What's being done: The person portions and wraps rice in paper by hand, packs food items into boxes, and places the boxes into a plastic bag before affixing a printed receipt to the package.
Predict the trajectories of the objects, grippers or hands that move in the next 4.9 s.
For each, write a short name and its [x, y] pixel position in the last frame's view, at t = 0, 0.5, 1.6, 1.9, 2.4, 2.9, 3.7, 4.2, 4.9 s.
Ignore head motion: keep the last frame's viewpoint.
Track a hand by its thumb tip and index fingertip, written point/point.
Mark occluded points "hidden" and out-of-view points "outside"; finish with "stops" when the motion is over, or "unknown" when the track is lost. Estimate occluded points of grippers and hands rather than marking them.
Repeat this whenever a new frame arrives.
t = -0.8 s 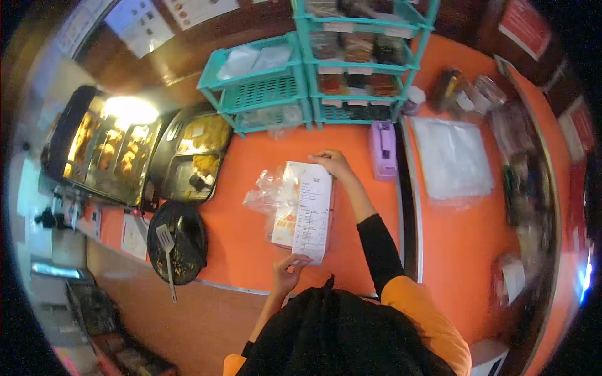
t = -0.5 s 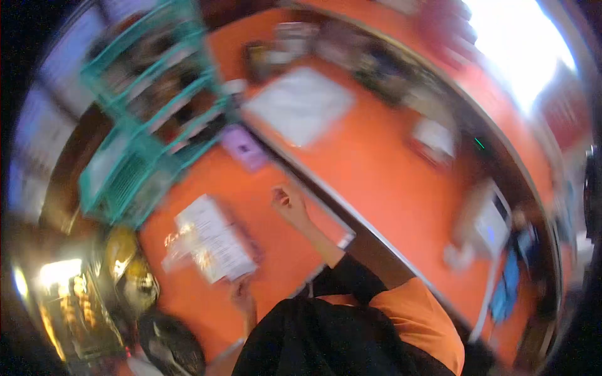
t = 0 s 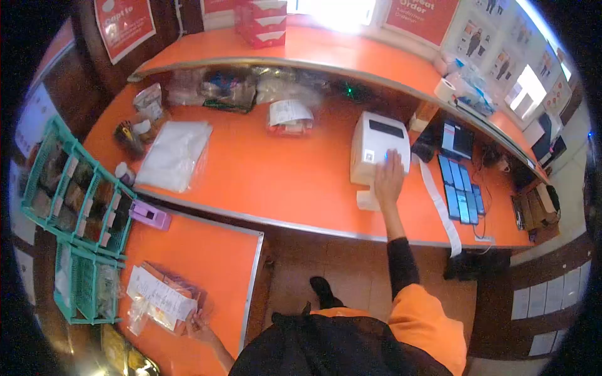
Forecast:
small white sticker label: hidden [379, 187] [381, 187] [376, 189] [376, 185] [304, 228] [207, 285] [194, 281] [199, 316]
left hand: [193, 315]/[192, 311] [196, 314]/[192, 312] [373, 192]/[371, 186] [375, 192]/[373, 187] [371, 199]/[369, 186] [296, 239]/[299, 224] [187, 326]/[178, 326] [184, 317]/[176, 321] [190, 319]/[179, 312]
right hand: [379, 164]/[391, 151] [392, 196]/[397, 193] [377, 184]/[381, 182] [380, 180]/[383, 180] [386, 179]/[390, 178] [302, 241]/[308, 234] [206, 281]/[209, 281] [190, 280]/[193, 278] [197, 313]/[201, 309]

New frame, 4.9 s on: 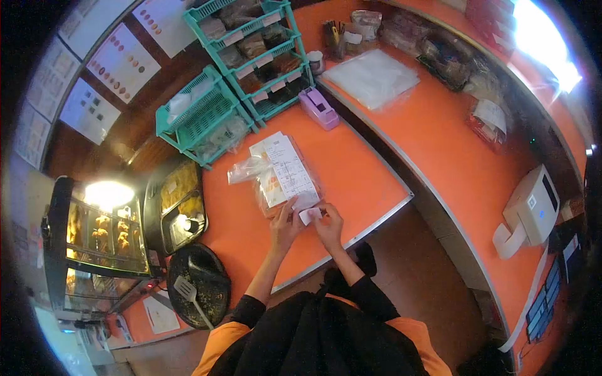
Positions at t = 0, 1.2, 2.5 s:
clear plastic bag of food boxes: [281, 177] [281, 177] [370, 90]
left hand: [297, 211]/[294, 198] [299, 216]/[288, 197] [405, 42]/[412, 59]
right hand: [311, 211]/[317, 210] [318, 200]/[332, 187] [425, 71]/[419, 68]

